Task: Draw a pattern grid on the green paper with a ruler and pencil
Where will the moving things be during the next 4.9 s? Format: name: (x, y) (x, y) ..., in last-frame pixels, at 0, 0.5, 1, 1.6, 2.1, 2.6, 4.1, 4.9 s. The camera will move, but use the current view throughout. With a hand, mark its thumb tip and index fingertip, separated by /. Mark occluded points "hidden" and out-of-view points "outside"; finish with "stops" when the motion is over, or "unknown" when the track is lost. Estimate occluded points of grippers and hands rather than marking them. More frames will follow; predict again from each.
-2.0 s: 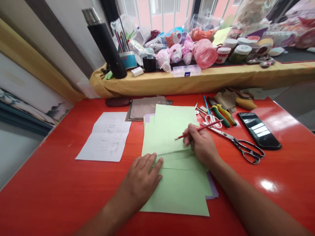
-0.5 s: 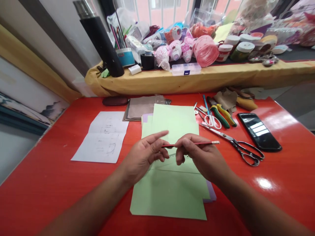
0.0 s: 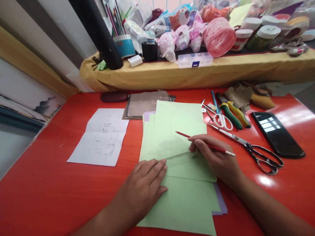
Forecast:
red pencil with eraser: (205, 144) (199, 148) (190, 147) (191, 146) stops
clear plastic ruler: (176, 161) (169, 149) (168, 147) stops
left hand: (167, 184)/(169, 168) (170, 171)/(164, 151) (170, 170)/(167, 152) (169, 169)/(168, 151) stops
right hand: (197, 139)/(190, 142) (190, 148)/(182, 143) (191, 147)/(177, 140) (191, 148)/(178, 140) stops

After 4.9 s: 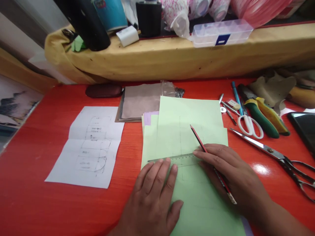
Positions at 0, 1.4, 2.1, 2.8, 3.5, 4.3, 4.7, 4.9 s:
red pencil with eraser: (213, 164) (214, 165) (214, 165) (214, 165) (214, 165) (228, 167) (240, 170) (228, 163)
right hand: (209, 164)/(193, 155) (207, 163)/(194, 156) (207, 164)/(194, 156) (207, 163)/(194, 157) (206, 164)/(193, 156) (215, 162)/(202, 156) (223, 162)/(206, 163) (211, 157)/(197, 166)

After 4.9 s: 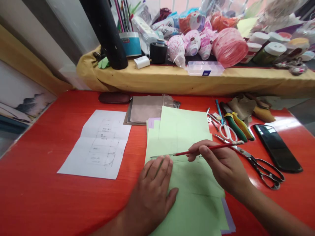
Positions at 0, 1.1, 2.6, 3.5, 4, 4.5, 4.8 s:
red pencil with eraser: (208, 149) (196, 140) (196, 139) (197, 142) (193, 147) (193, 147) (192, 144)
right hand: (198, 145)/(190, 154) (188, 135)/(182, 144) (189, 133)/(183, 142) (188, 137)/(182, 146) (184, 143)/(179, 153) (182, 143)/(179, 154) (182, 140)/(181, 153)

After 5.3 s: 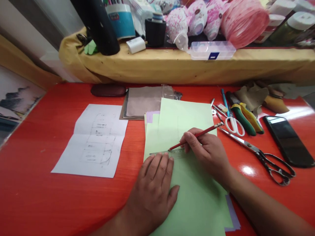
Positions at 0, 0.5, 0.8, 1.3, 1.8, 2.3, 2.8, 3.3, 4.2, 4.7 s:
red pencil with eraser: (196, 137) (200, 134) (202, 133) (202, 133) (205, 133) (213, 132) (201, 169) (175, 214) (169, 172) (183, 196)
clear plastic ruler: (176, 154) (176, 154) (177, 154) (177, 154) (178, 154) (179, 154) (175, 169) (188, 193) stops
left hand: (177, 181)/(173, 159) (176, 181)/(174, 159) (177, 181)/(174, 159) (177, 180)/(174, 159) (176, 180)/(175, 159) (176, 181)/(175, 160) (172, 184)/(177, 170) (169, 191)/(176, 165) (173, 196)/(166, 153) (185, 212)/(170, 190)
right hand: (184, 133)/(182, 146) (188, 129)/(185, 143) (190, 128)/(188, 142) (192, 125)/(189, 141) (194, 126)/(191, 140) (204, 125)/(194, 135) (185, 166)/(176, 162) (181, 204)/(155, 206) (190, 188)/(185, 173) (185, 201)/(183, 190)

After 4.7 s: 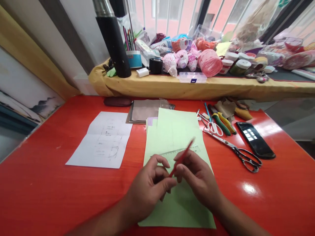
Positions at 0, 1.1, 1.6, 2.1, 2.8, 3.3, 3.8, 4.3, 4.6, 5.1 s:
red pencil with eraser: (176, 167) (197, 138) (199, 140) (198, 140) (194, 142) (194, 141) (196, 142) (193, 143) (188, 146) (189, 145)
left hand: (177, 177)/(166, 169) (166, 172)/(173, 163) stops
right hand: (176, 165)/(176, 164) (185, 134)/(180, 141) (185, 134)/(182, 145) (184, 136)/(181, 146) (180, 139)/(179, 148) (179, 140)/(178, 149) (180, 140)/(178, 147) (177, 142)/(175, 148) (174, 144)/(172, 150) (174, 144)/(171, 150)

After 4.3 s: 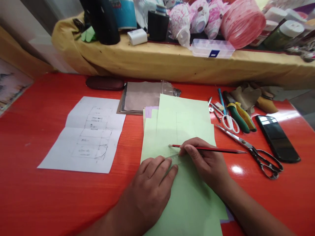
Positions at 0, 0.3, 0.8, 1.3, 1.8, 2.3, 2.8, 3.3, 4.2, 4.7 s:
red pencil with eraser: (208, 149) (201, 152) (201, 152) (203, 151) (222, 146) (226, 138) (234, 141) (235, 143) (233, 145) (231, 145)
clear plastic ruler: (175, 159) (174, 160) (174, 159) (174, 159) (178, 159) (177, 158) (186, 163) (189, 160) (181, 158) (182, 157)
left hand: (169, 180)/(177, 167) (169, 180)/(177, 168) (169, 180)/(177, 167) (170, 179)/(178, 167) (169, 177)/(177, 167) (169, 176)/(176, 166) (184, 185)/(191, 175) (171, 179)/(178, 166) (168, 176)/(174, 159) (170, 176)/(175, 161)
right hand: (185, 145)/(182, 153) (180, 148)/(177, 154) (180, 148)/(176, 154) (182, 146)/(179, 154) (201, 138)/(192, 147) (215, 130)/(205, 139) (224, 132)/(207, 141) (230, 135)/(207, 141) (236, 132)/(218, 151) (234, 134)/(213, 155)

